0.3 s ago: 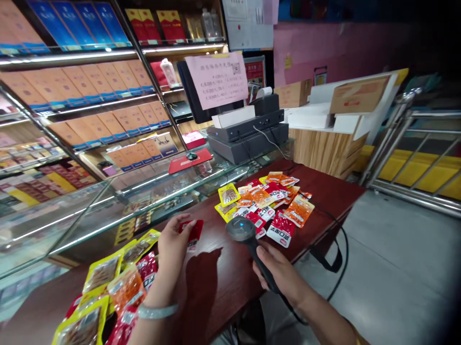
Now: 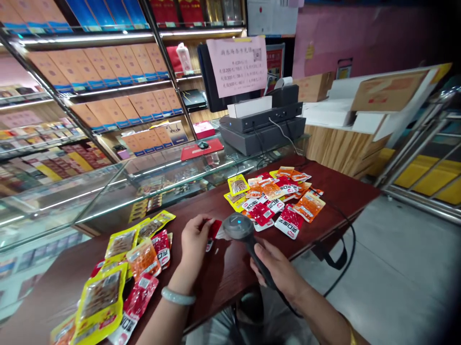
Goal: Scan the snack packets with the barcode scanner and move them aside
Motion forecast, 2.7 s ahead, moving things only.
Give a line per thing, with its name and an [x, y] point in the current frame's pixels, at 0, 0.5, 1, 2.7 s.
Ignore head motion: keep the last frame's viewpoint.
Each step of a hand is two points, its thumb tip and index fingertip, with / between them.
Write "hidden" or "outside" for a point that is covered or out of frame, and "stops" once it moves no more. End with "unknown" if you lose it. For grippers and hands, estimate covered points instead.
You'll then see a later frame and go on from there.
gray handheld barcode scanner: [245, 237] [245, 239] [225, 241] [253, 218]
red and white snack packet: [212, 233] [217, 241] [197, 239] [143, 244]
left hand: [212, 220]/[212, 220] [212, 249]/[201, 245] [204, 247]/[195, 245] [225, 189]/[226, 185]
right hand: [255, 243]/[248, 249] [254, 246]/[251, 254] [236, 250]/[233, 258] [265, 222]/[253, 227]

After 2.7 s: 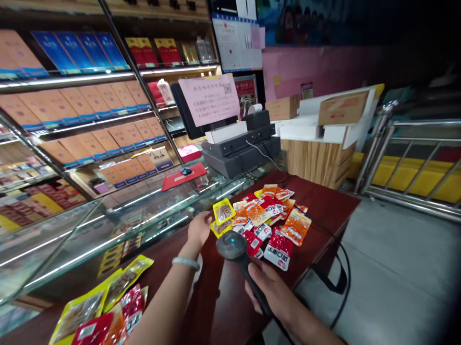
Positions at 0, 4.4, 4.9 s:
gray handheld barcode scanner: [238, 256] [239, 282] [216, 297]
yellow snack packet: [220, 228] [77, 336] [77, 336]
yellow snack packet: [223, 211] [193, 281] [180, 296]
left hand: [209, 219]/[211, 214] [193, 280]/[179, 272] [183, 292]/[175, 296]
right hand: [249, 262]/[240, 266] [250, 291]/[242, 290] [229, 305]/[226, 313]

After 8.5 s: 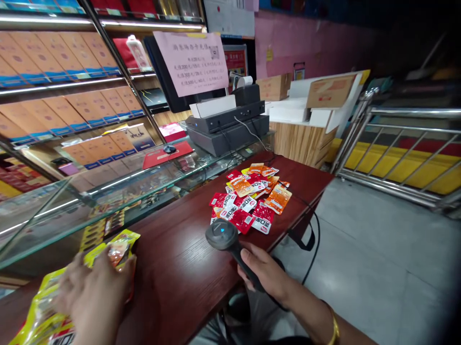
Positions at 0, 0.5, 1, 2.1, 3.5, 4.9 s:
gray handheld barcode scanner: [229, 244] [256, 232] [238, 239] [152, 288] [242, 229] [189, 248]
red and white snack packet: [222, 213] [230, 221] [193, 230] [74, 286] [154, 286] [154, 286]
red and white snack packet: [219, 200] [219, 200] [219, 200] [219, 200] [212, 209] [174, 245]
right hand: [241, 249]/[230, 252] [269, 240]/[259, 247] [252, 249]/[242, 252] [157, 292]/[160, 297] [254, 232]/[242, 237] [199, 258]/[198, 270]

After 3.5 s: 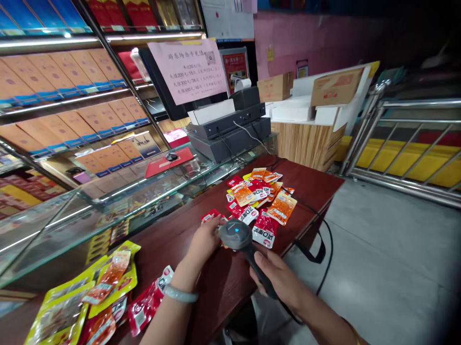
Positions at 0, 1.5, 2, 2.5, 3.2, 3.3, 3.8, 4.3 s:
gray handheld barcode scanner: [242, 244] [183, 270] [131, 316] [146, 320] [235, 255] [236, 253] [237, 255] [226, 261]
red and white snack packet: [212, 219] [167, 264] [98, 310] [119, 299] [146, 284] stops
left hand: [224, 229]/[227, 226] [170, 273]/[165, 274] [100, 319]/[98, 322] unknown
right hand: [254, 250]/[242, 253] [192, 284]/[193, 294] [135, 324]/[145, 320] [153, 329]/[158, 321] [243, 267]/[245, 279] [245, 266]/[246, 278] [246, 267]/[243, 274] [235, 274]/[230, 270]

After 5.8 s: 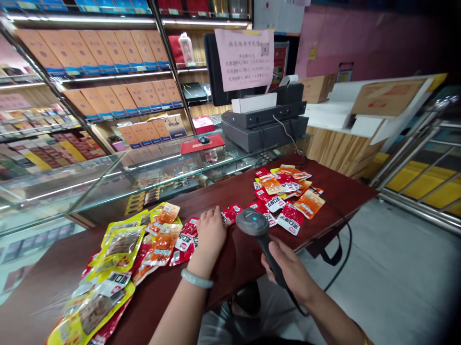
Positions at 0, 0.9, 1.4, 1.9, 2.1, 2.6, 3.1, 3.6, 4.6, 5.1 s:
gray handheld barcode scanner: [259, 232] [233, 242] [235, 242] [287, 226] [291, 226] [266, 235] [237, 243] [242, 238] [304, 232] [246, 243]
red and white snack packet: [229, 216] [184, 233] [160, 234] [158, 240] [158, 240] [158, 240] [158, 240] [158, 240] hidden hidden
red and white snack packet: [262, 212] [262, 212] [262, 212] [261, 206] [259, 210] [238, 223] [198, 231] [203, 223] hidden hidden
red and white snack packet: [290, 218] [290, 218] [290, 218] [290, 218] [290, 218] [290, 218] [290, 218] [290, 218] [265, 222] [214, 235]
left hand: [227, 221]/[218, 208] [183, 240]/[178, 238] [171, 236]/[152, 227] [253, 209]/[249, 209] [256, 211]/[243, 208] [233, 228]/[228, 224] [197, 232]/[188, 231] [210, 226]/[204, 218] [264, 223]/[258, 219] [211, 239]/[204, 236]
right hand: [268, 241]/[261, 247] [243, 251]/[236, 254] [248, 250]/[235, 249] [298, 236]/[284, 238] [302, 236]/[289, 241] [280, 244]/[265, 240] [247, 251]/[240, 258] [258, 250]/[240, 247] [323, 242]/[298, 237] [261, 253]/[246, 253]

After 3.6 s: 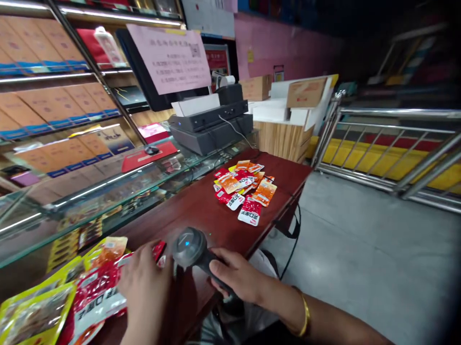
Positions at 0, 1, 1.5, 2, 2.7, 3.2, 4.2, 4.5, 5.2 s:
gray handheld barcode scanner: [197, 255] [259, 224] [204, 258] [179, 261] [249, 216] [240, 223] [193, 250] [224, 233] [258, 216]
red and white snack packet: [250, 211] [229, 224] [175, 258] [131, 270] hidden hidden hidden hidden hidden
red and white snack packet: [230, 198] [230, 198] [230, 198] [230, 198] [232, 196] [215, 204] [123, 267] [159, 237] [159, 237]
red and white snack packet: hidden hidden hidden hidden hidden [233, 200] [233, 200] [233, 200] [226, 212]
left hand: [165, 252]/[158, 244] [226, 226]/[220, 225] [170, 265]/[161, 266] [141, 271]/[119, 268] [230, 201]/[223, 209] [209, 210]/[207, 216] [125, 256]/[110, 270] [202, 228]/[202, 230] [230, 218]/[220, 224]
right hand: [211, 262]/[200, 263] [272, 229]/[257, 229] [217, 263]/[208, 267] [193, 267]/[186, 273] [261, 221]/[247, 225] [252, 228]/[240, 230] [207, 253]/[198, 258] [237, 237]/[224, 241] [270, 222]/[256, 227]

